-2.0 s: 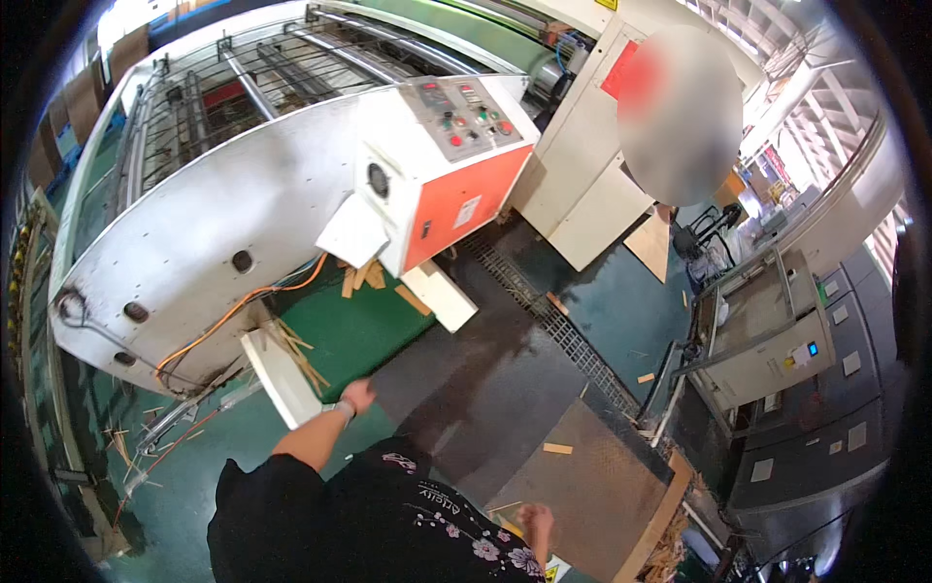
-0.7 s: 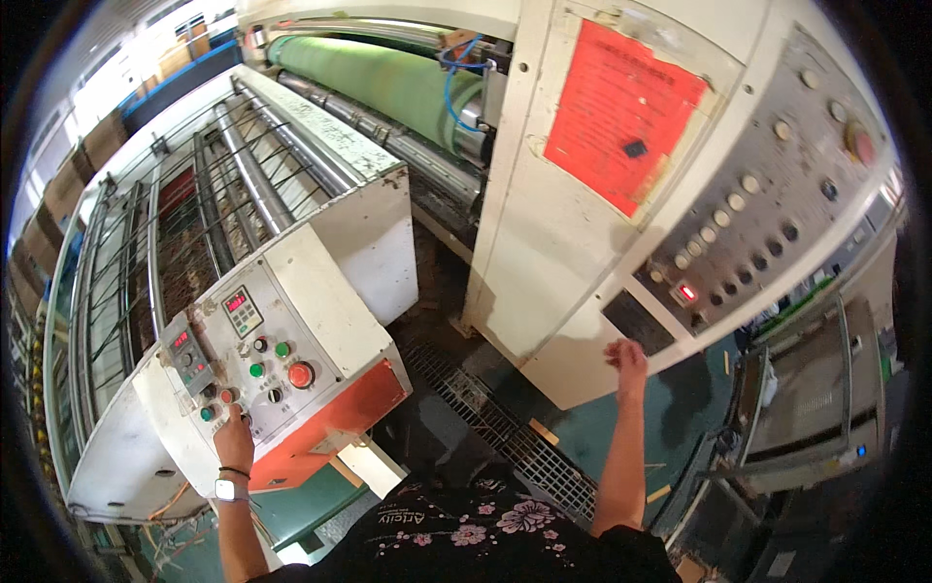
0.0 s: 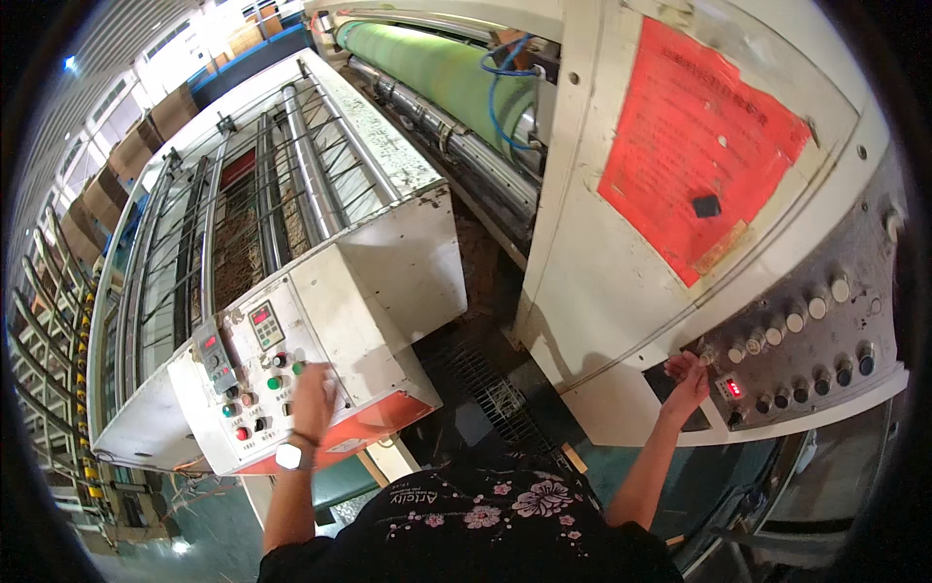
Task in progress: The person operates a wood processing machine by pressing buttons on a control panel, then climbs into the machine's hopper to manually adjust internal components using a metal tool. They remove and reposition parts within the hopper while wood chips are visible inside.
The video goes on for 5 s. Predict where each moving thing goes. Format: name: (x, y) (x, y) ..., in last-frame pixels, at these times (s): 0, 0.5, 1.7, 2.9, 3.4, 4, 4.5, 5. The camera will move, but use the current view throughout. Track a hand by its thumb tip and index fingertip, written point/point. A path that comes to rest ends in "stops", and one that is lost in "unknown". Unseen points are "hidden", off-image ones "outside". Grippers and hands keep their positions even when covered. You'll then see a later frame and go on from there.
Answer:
left hand: (333, 384)/(328, 368) (443, 380)/(441, 374) (286, 357)/(275, 357) (242, 365)/(236, 373) (331, 350)/(308, 329) (436, 348)/(424, 327) (435, 349)/(425, 337) (435, 349)/(425, 340)
right hand: (702, 360)/(686, 355) (717, 355)/(707, 352) (718, 353)/(709, 348) (711, 356)/(697, 355) stops

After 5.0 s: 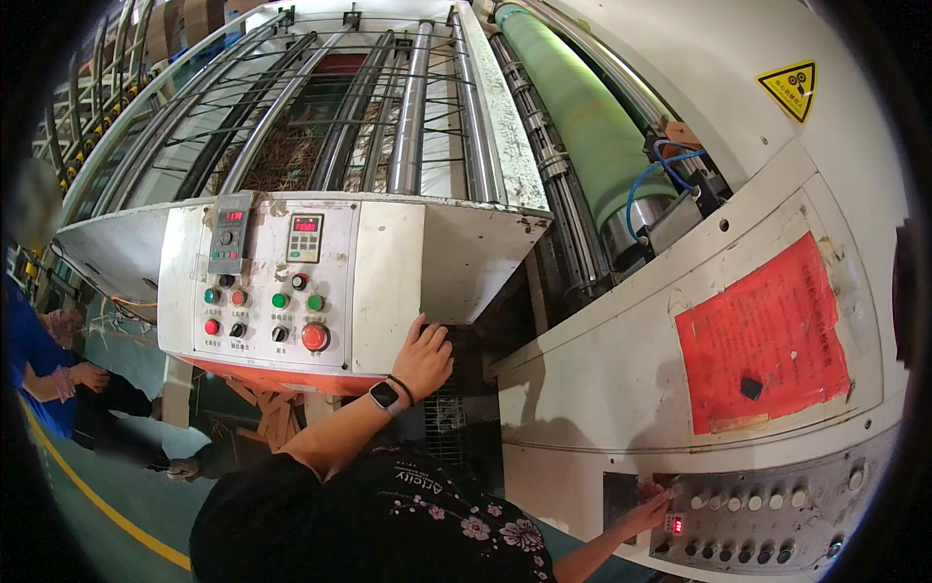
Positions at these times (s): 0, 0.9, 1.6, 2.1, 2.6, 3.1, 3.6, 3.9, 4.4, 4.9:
left hand: (452, 359)/(447, 346) (451, 359)/(449, 351) (290, 317)/(280, 306) (293, 314)/(278, 315) (271, 340)/(272, 356) (318, 392)/(313, 380) (330, 416)/(321, 412) (325, 419)/(323, 402) (328, 423)/(323, 415) (316, 396)/(304, 389)
right hand: (669, 492)/(658, 484) (672, 488)/(661, 479) (575, 384)/(565, 384) (477, 283)/(468, 285) (395, 268)/(392, 269) (409, 281)/(400, 278) (412, 286)/(410, 279) (410, 284)/(412, 277) (415, 287)/(411, 277) (404, 279)/(400, 278)

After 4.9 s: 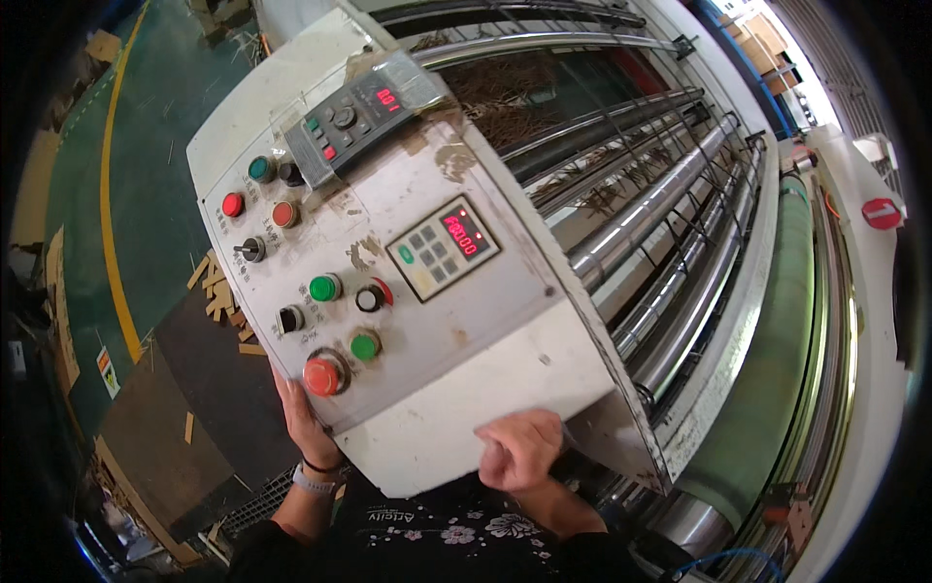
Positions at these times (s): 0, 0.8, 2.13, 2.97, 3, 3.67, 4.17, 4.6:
white roller conveyor unit with control panel: (510, 204) (510, 204) (522, 201) (514, 156) (510, 155) (507, 194) stops
left hand: (282, 390)/(282, 358) (343, 434)/(308, 406) (389, 476)/(388, 464) (410, 484)/(401, 459) (410, 483)/(399, 460) (372, 482)/(347, 473) (486, 498)/(477, 480) (684, 426)/(685, 403)
right hand: (495, 433)/(492, 429) (483, 427)/(482, 422) (583, 415)/(578, 401) (597, 408)/(596, 391) (596, 408)/(594, 391) (531, 441)/(528, 444) (600, 473)/(595, 476) (670, 424)/(666, 426)

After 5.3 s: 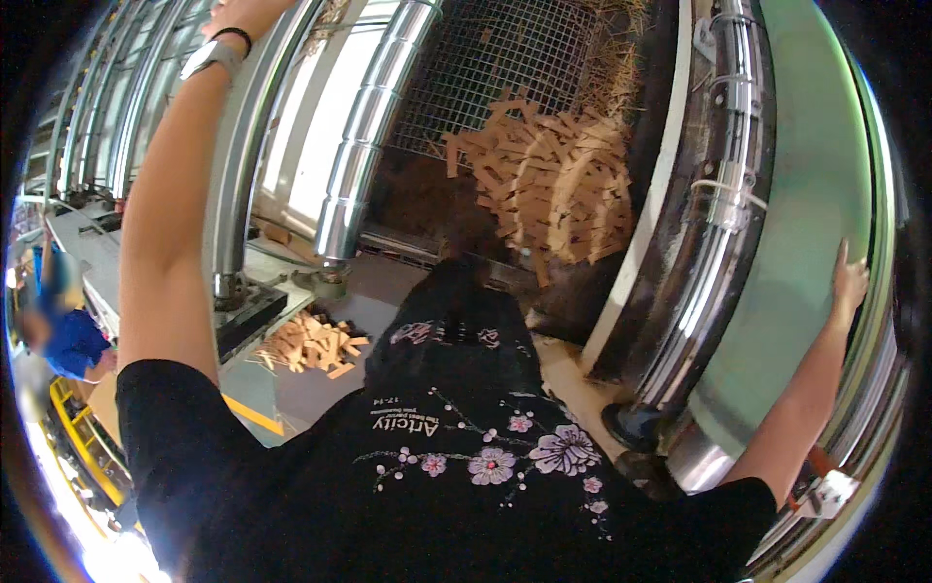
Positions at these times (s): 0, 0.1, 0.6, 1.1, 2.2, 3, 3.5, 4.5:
left hand: outside (293, 3)/outside (285, 10)/outside (278, 17)/outside (276, 12)/outside (272, 17)/outside (274, 14)/outside (261, 21)/outside

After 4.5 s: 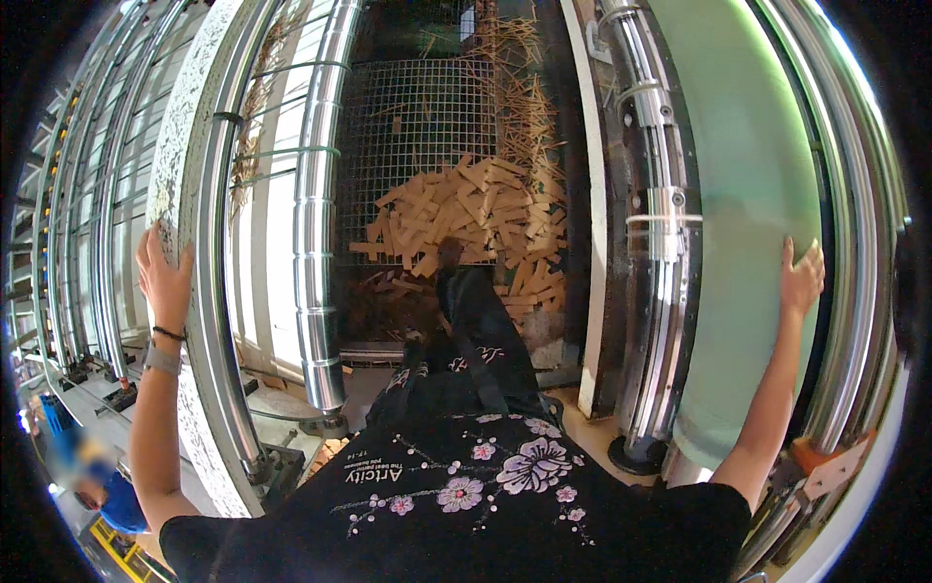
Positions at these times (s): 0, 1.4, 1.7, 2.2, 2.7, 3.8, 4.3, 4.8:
left hand: (185, 247)/(154, 222) (393, 87)/(385, 90) (423, 78)/(418, 85) (428, 87)/(409, 96) (468, 17)/(453, 38) (531, 43)/(533, 43) (582, 31)/(581, 31) (581, 30)/(581, 31)
right hand: (789, 240)/(818, 240) (800, 144)/(815, 164) (809, 152)/(822, 172) (805, 172)/(820, 179) (526, 66)/(536, 74) (563, 53)/(570, 52) (604, 53)/(607, 55) (609, 55)/(615, 59)

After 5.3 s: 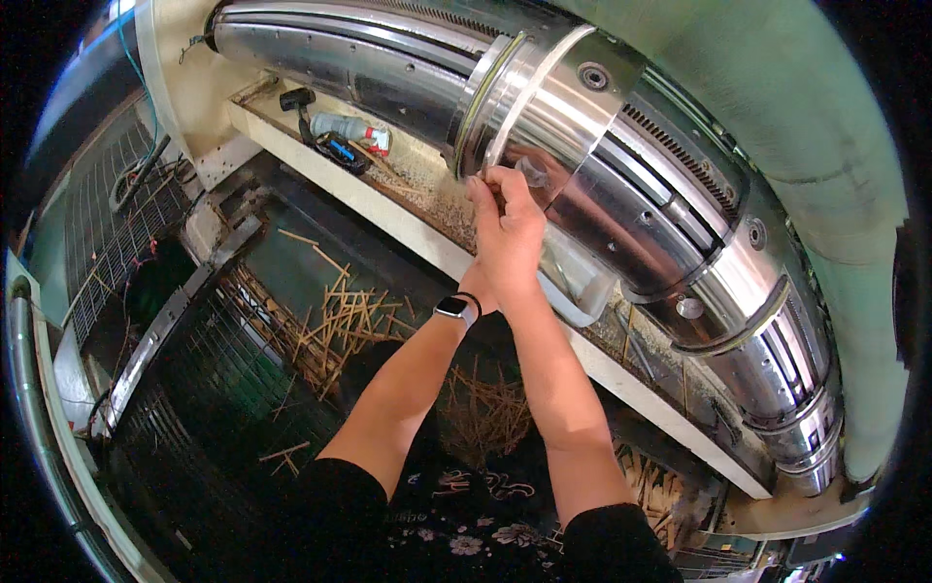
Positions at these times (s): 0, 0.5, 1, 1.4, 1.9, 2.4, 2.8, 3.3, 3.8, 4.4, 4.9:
metal hex key: (485, 173) (497, 155) (492, 149) (513, 153) (708, 327) (708, 322) (705, 322) (795, 447) (782, 439) (816, 433) (796, 472)
left hand: (517, 272)/(513, 263) (520, 276)/(515, 268) (512, 274)/(508, 267) (507, 281)/(502, 276) (506, 279)/(500, 274) (498, 274)/(492, 268) (500, 275)/(493, 267) (493, 280)/(484, 267) (489, 279)/(477, 264) (484, 275)/(470, 258) (478, 277)/(466, 261)
right hand: (478, 184)/(485, 181) (492, 167)/(499, 173) (481, 155)/(474, 165) (521, 168)/(526, 178) (690, 328)/(677, 319) (694, 320)/(679, 309) (692, 342)/(682, 348) (789, 447)/(781, 439) (773, 441)/(762, 442) (802, 450)/(810, 437) (792, 472)/(788, 467)

